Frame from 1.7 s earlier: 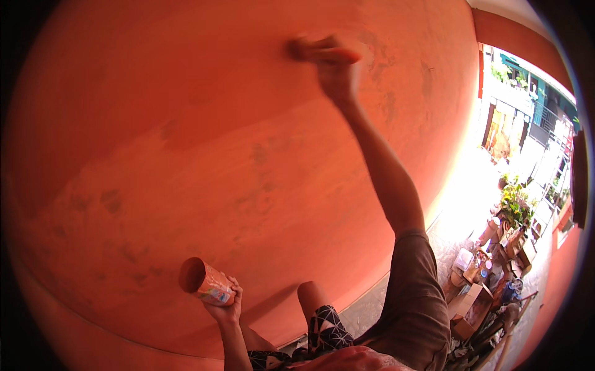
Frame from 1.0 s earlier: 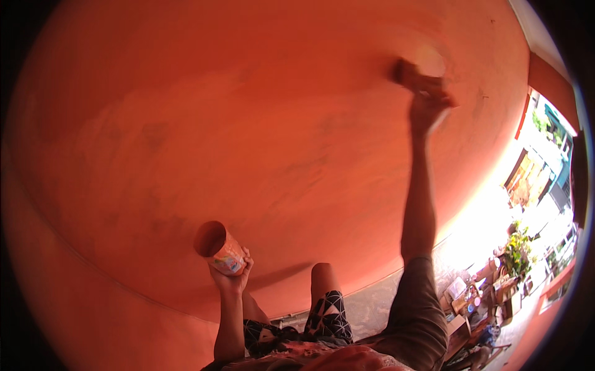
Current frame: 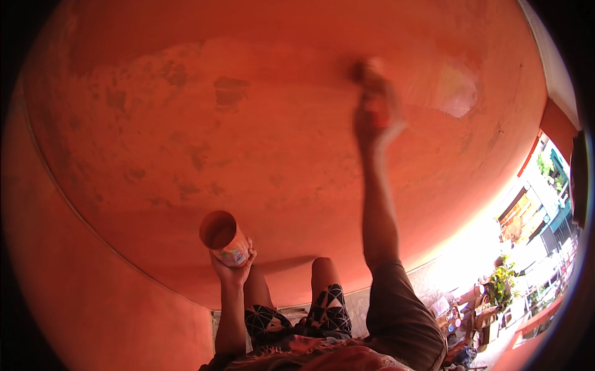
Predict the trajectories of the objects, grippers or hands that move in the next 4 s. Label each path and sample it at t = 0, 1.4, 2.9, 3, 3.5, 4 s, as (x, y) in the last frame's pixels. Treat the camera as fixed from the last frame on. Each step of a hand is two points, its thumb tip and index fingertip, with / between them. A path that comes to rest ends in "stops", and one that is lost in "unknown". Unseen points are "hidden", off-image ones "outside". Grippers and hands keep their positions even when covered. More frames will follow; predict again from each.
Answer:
wide paint-stained paintbrush: (373, 88) (474, 64) outside outside outside outside
plastic paint cup with colorful label: (225, 239) (216, 236) (214, 242) (212, 243) (215, 234) (215, 241)
left hand: (210, 244)/(231, 233) (201, 242)/(225, 227) (194, 248)/(222, 229) (192, 250)/(221, 230) (191, 242)/(224, 219) (190, 255)/(218, 231)
right hand: (367, 92)/(368, 76) (460, 52)/(461, 52) outside outside outside outside

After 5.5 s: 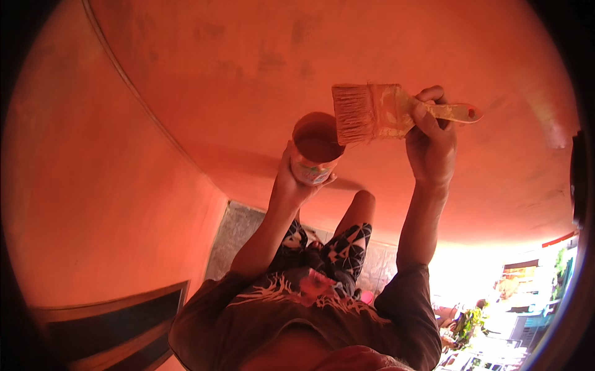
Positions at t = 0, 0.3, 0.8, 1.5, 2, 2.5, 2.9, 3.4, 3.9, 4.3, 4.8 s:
wide paint-stained paintbrush: (398, 112) (387, 117) (358, 133) (337, 148) (358, 138) (359, 146) (371, 129) (359, 144) (356, 123) (301, 136) outside
plastic paint cup with colorful label: (316, 148) (318, 152) (324, 163) (319, 174) (328, 164) (329, 156) (329, 162) (323, 169) (316, 162) (301, 162) (262, 115)
left hand: (289, 142)/(315, 138) (287, 142)/(317, 139) (302, 142)/(327, 140) (298, 149)/(326, 143) (302, 148)/(324, 140) (303, 149)/(325, 141) (297, 155)/(319, 149) (294, 157)/(315, 151) (283, 157)/(302, 147) (275, 159)/(292, 148) (230, 122)/(249, 110)
right hand: (421, 104)/(424, 98) (396, 109)/(400, 100) (346, 141)/(347, 135) (336, 162)/(333, 150) (356, 146)/(345, 132) (356, 153)/(345, 131) (363, 135)/(366, 121) (362, 135)/(365, 131) (352, 124)/(359, 118) (329, 140)/(319, 118) outside

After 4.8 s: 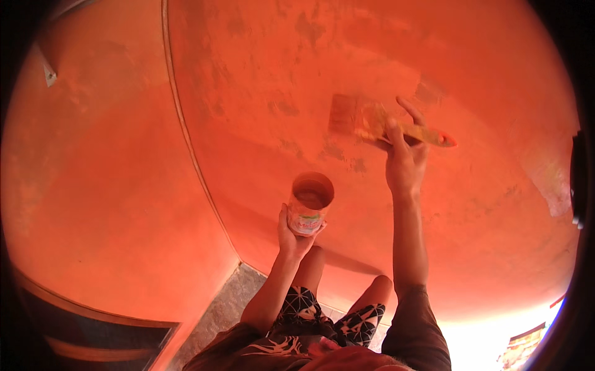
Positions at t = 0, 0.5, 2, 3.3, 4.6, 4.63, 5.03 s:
wide paint-stained paintbrush: (381, 123) (326, 12) (498, 98) (233, 15) (527, 134) (532, 141) (309, 20)
plastic paint cup with colorful label: (310, 204) (292, 199) (283, 200) stops
left hand: (282, 205)/(299, 197) (267, 205)/(286, 195) (264, 203)/(284, 195) (259, 207)/(279, 196) stops
right hand: (391, 117)/(398, 100) (317, 10)/(321, 8) (486, 85)/(487, 79) (250, 18)/(244, 5) (520, 115)/(520, 120) (530, 126)/(528, 131) (321, 24)/(312, 5)

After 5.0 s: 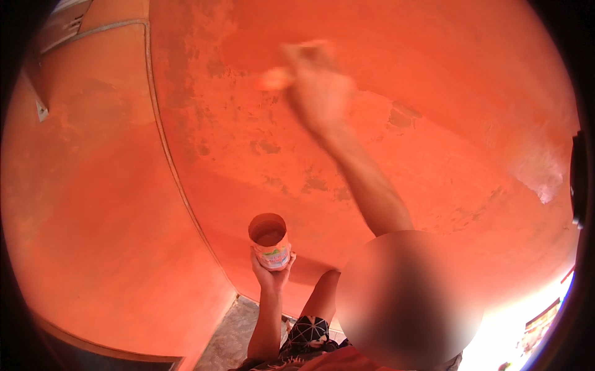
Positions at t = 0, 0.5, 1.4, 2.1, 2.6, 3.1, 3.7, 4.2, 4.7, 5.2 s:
wide paint-stained paintbrush: (288, 69) (404, 108) (269, 103) (505, 165) (426, 163) (470, 188) (512, 208) (416, 174) (525, 223) (345, 148)
plastic paint cup with colorful label: (271, 241) (267, 241) (267, 238) (275, 235) (275, 230) (275, 231) (284, 227) (279, 224) (280, 227) (272, 230)
left hand: (251, 247)/(272, 237) (252, 246)/(271, 237) (254, 242)/(272, 233) (261, 236)/(280, 230) (260, 228)/(284, 226) (262, 228)/(284, 228) (272, 224)/(294, 226) (267, 221)/(290, 224) (267, 223)/(290, 227) (259, 227)/(283, 227)
right hand: (299, 71)/(290, 52) (402, 106)/(402, 102) (276, 102)/(272, 83) (500, 160)/(502, 152) (420, 168)/(421, 161) (465, 184)/(471, 172) (513, 200)/(512, 201) (422, 176)/(424, 167) (527, 216)/(525, 218) (337, 153)/(348, 125)

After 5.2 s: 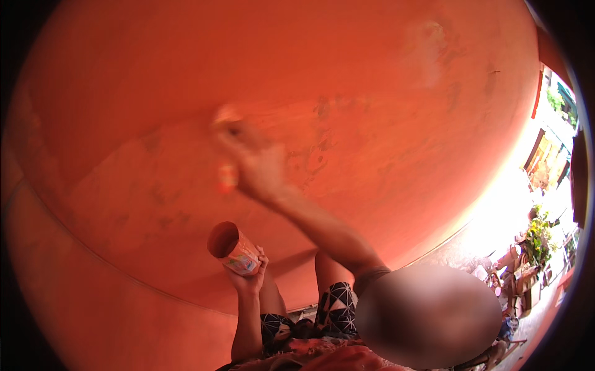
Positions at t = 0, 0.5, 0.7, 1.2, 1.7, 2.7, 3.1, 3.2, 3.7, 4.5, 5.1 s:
wide paint-stained paintbrush: (228, 147) (409, 99) (421, 98) (197, 126) (366, 69) (301, 184) (323, 218) (323, 216) (319, 229) (325, 216) (336, 222)
plastic paint cup with colorful label: (234, 249) (234, 250) (236, 249) (231, 256) (235, 254) (291, 251) (317, 261) (318, 260) (318, 263) (320, 257) (325, 240)
left hand: (222, 254)/(242, 241) (223, 258)/(241, 244) (224, 256)/(243, 242) (221, 266)/(235, 248) (222, 267)/(237, 247) (261, 254)/(284, 237) (287, 260)/(309, 241) (288, 259)/(309, 241) (288, 259)/(310, 240) (287, 259)/(310, 241) (295, 246)/(314, 229)
right hand: (226, 155)/(216, 127) (402, 99)/(402, 94) (412, 91)/(406, 87) (213, 137)/(204, 114) (359, 63)/(355, 50) (300, 184)/(298, 173) (325, 222)/(321, 215) (323, 222)/(321, 216) (314, 243)/(308, 235) (316, 228)/(307, 222) (337, 226)/(322, 217)

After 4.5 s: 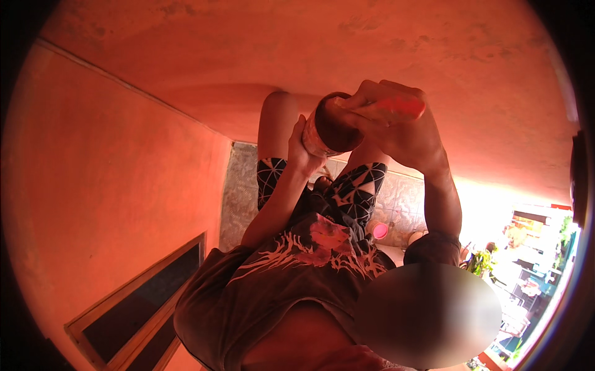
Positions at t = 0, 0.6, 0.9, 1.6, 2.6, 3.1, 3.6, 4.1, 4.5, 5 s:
wide paint-stained paintbrush: (367, 109) (373, 121) (377, 116) (384, 101) (389, 78) (385, 11) outside outside outside hidden
plastic paint cup with colorful label: (328, 126) (341, 113) (342, 110) (339, 115) (342, 105) (296, 79) (248, 70) (233, 78) (254, 78) (233, 90)
left hand: (296, 114)/(325, 106) (310, 104)/(335, 96) (313, 102)/(331, 94) (305, 106)/(324, 97) (303, 104)/(320, 93) (260, 87)/(281, 73) (220, 87)/(237, 69) (207, 94)/(225, 76) (228, 93)/(244, 75) (210, 110)/(225, 89)
right hand: (352, 115)/(347, 104) (371, 124)/(364, 108) (372, 119)/(368, 100) (379, 99)/(384, 93) (369, 77)/(374, 74) (400, 4)/outside outside outside outside unknown

